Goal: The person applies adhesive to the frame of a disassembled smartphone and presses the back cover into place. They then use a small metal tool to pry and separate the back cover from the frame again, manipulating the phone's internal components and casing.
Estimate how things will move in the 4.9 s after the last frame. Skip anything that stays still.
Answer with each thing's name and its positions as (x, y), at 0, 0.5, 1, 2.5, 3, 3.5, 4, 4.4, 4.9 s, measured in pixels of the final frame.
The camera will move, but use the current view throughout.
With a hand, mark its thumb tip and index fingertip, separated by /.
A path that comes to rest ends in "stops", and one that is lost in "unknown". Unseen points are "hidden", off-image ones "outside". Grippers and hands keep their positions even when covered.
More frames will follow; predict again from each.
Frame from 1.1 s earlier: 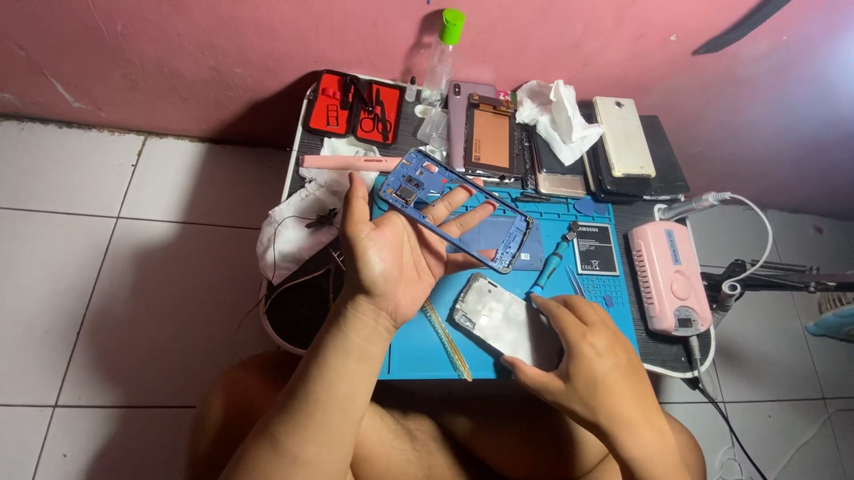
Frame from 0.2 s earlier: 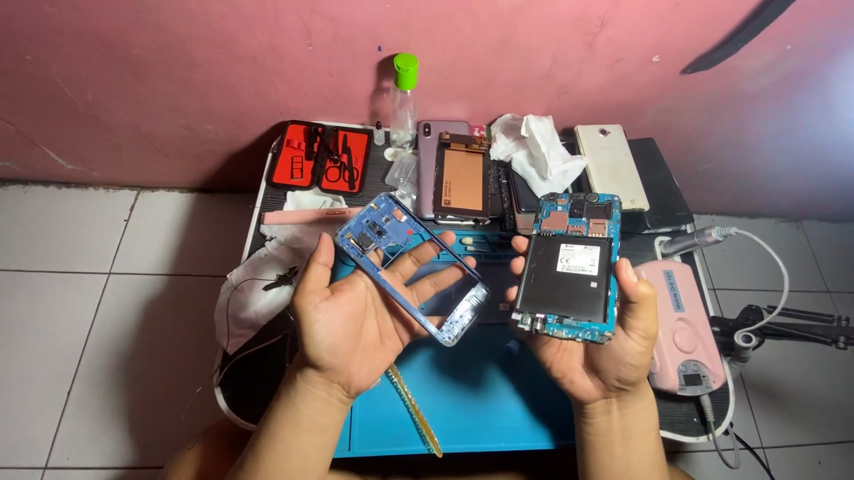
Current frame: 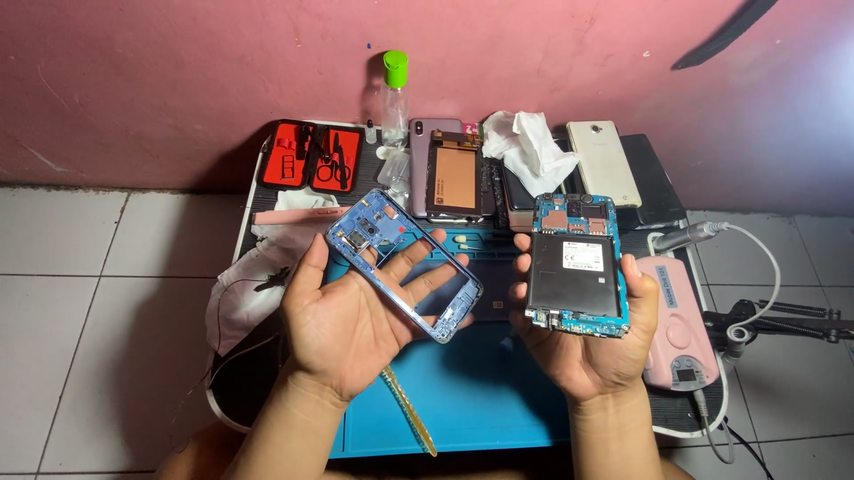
blue phone frame: (404, 265) (422, 276) (431, 280) (448, 283) (444, 282) (450, 277) (461, 278) (455, 282) (470, 306)
silver phone chassis with circuit board: (576, 264) (589, 252) (492, 244) (461, 274) (448, 280) (454, 278) (465, 280) (455, 285) (470, 306)
left hand: (320, 232)/(400, 216) (326, 249)/(448, 226) (352, 249)/(455, 251) (356, 252)/(474, 260) (350, 253)/(469, 262) (444, 279)/(462, 265) (452, 289)/(466, 263) (452, 279)/(461, 259) (476, 298)/(474, 273)
right hand: (625, 259)/(542, 226) (596, 259)/(554, 241) (503, 265)/(507, 235) (474, 287)/(477, 246) (460, 298)/(467, 258) (462, 301)/(474, 255) (474, 305)/(501, 264) (476, 297)/(485, 257) (500, 287)/(488, 288)

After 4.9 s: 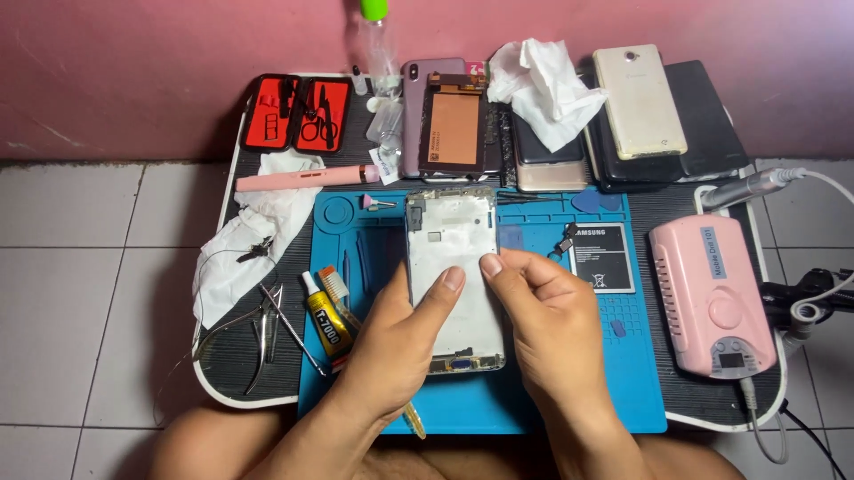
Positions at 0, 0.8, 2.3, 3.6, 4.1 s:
blue phone frame: (454, 281) (457, 301) (468, 234) (481, 279) (477, 277)
silver phone chassis with circuit board: (454, 281) (456, 302) (469, 236) (482, 287) (478, 285)
left hand: (455, 273)/(462, 243) (476, 227)/(483, 223) (410, 243)/(441, 239) (478, 261)/(471, 265) (461, 262)/(461, 262)
right hand: (488, 259)/(477, 261) (489, 274)/(472, 276) (500, 251)/(499, 238) (520, 255)/(513, 241) (523, 256)/(534, 215)

